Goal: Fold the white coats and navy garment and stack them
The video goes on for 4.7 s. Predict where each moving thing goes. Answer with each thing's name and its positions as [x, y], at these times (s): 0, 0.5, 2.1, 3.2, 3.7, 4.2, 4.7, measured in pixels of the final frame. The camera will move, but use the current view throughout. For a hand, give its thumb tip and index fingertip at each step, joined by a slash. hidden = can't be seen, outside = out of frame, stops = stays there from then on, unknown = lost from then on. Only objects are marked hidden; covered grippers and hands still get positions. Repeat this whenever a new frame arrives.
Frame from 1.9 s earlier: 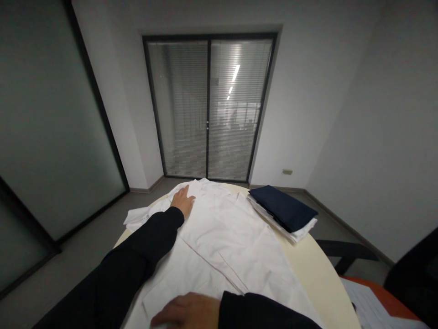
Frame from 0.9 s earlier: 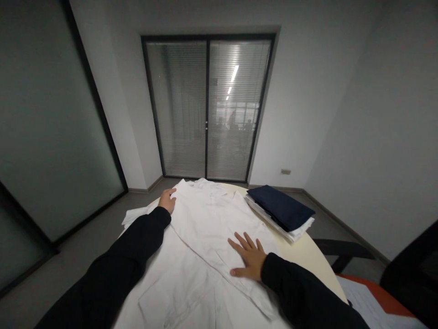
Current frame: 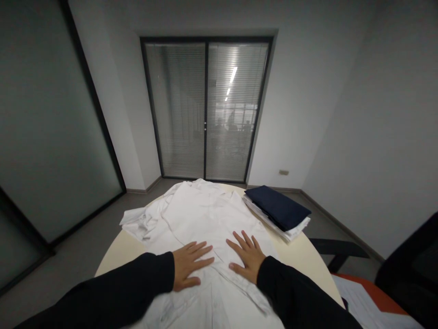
white coat: [205, 247] [207, 247] [204, 250] [217, 234] [218, 234] [215, 235] [215, 237]
left hand: [201, 279]/[213, 253] [202, 263]/[209, 243] [203, 267]/[214, 244] [232, 198]/[232, 196] [230, 208]/[229, 194] [223, 208]/[222, 193] [223, 208]/[223, 193]
right hand: [230, 269]/[228, 241] [248, 247]/[248, 232] [242, 244]/[241, 224] [248, 244]/[236, 226] [250, 238]/[247, 234] [255, 275]/[249, 248] [248, 303]/[249, 304]

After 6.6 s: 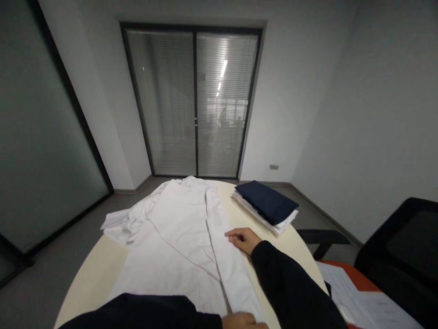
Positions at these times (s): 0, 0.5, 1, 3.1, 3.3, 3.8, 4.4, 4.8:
white coat: [190, 249] [189, 249] [189, 248] [184, 216] [185, 219] [184, 223] [185, 230] [186, 229]

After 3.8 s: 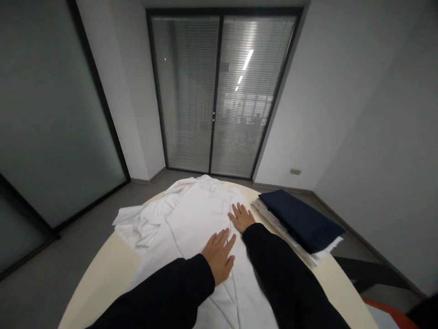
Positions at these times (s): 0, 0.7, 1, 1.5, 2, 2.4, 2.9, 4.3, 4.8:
white coat: [200, 238] [201, 250] [203, 249] [204, 249] [203, 249] [207, 261] [206, 267] stops
left hand: [231, 259]/[236, 236] [233, 249]/[237, 239] [231, 241]/[237, 240] [230, 245]/[240, 241] [230, 244]/[239, 240] outside outside outside outside
right hand: [230, 212]/[234, 204] [242, 254]/[244, 246] [245, 264]/[242, 256] [250, 292]/[239, 290] [245, 289]/[235, 287] [243, 279]/[235, 271] [241, 274]/[237, 264] [237, 261]/[231, 260] [238, 259]/[232, 254]

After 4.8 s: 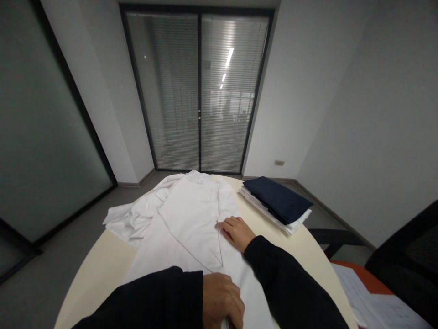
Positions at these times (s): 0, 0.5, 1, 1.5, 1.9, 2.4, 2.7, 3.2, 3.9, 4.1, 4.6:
white coat: [196, 242] [197, 242] [196, 229] [197, 240] [199, 242] [200, 243] [200, 238] [201, 231] stops
left hand: outside outside [226, 256]/[225, 254] [172, 203]/[174, 200] [177, 203]/[183, 202] [176, 206]/[179, 202] [185, 192]/[186, 187] [192, 184]/[193, 186] [201, 194]/[201, 193] [201, 192]/[201, 192] [202, 187]/[200, 190]
right hand: [222, 231]/[218, 229] [221, 239]/[215, 223] [219, 244]/[214, 224] [219, 244]/[215, 224] [223, 251]/[218, 226] [223, 255]/[219, 232] [221, 242]/[220, 233] stops

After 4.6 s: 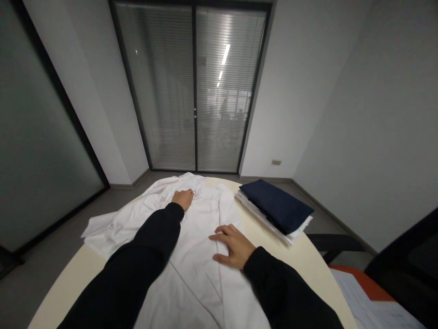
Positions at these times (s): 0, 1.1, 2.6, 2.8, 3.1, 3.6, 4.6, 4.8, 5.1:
white coat: [194, 243] [194, 242] [192, 249] [193, 249] [193, 250] [197, 251] [194, 265] [195, 266] [202, 266]
left hand: [194, 194]/[192, 197] [191, 193]/[190, 192] [174, 189]/[172, 186] [177, 191]/[174, 189] [181, 192]/[178, 189] [195, 201]/[197, 194] [188, 245]/[183, 234] unknown
right hand: [215, 261]/[210, 238] [215, 261]/[210, 239] [216, 260]/[211, 233] [216, 260]/[211, 234] [215, 262]/[210, 242] [216, 265]/[209, 242] [215, 269]/[210, 243] [216, 265]/[213, 250] [224, 256]/[215, 251]

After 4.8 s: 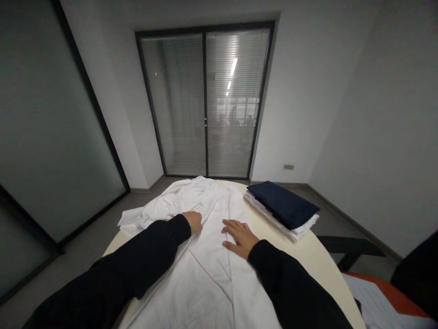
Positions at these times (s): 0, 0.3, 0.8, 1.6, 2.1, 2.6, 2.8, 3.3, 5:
white coat: [208, 245] [213, 246] [215, 249] [217, 250] [220, 250] [215, 245] stops
right hand: [225, 244]/[222, 234] [231, 238]/[224, 235] [230, 239]/[220, 230] [231, 232]/[223, 227] [232, 233]/[227, 223] [232, 233]/[226, 222] [232, 233]/[226, 223] [231, 233]/[224, 225] [224, 235]/[218, 236]

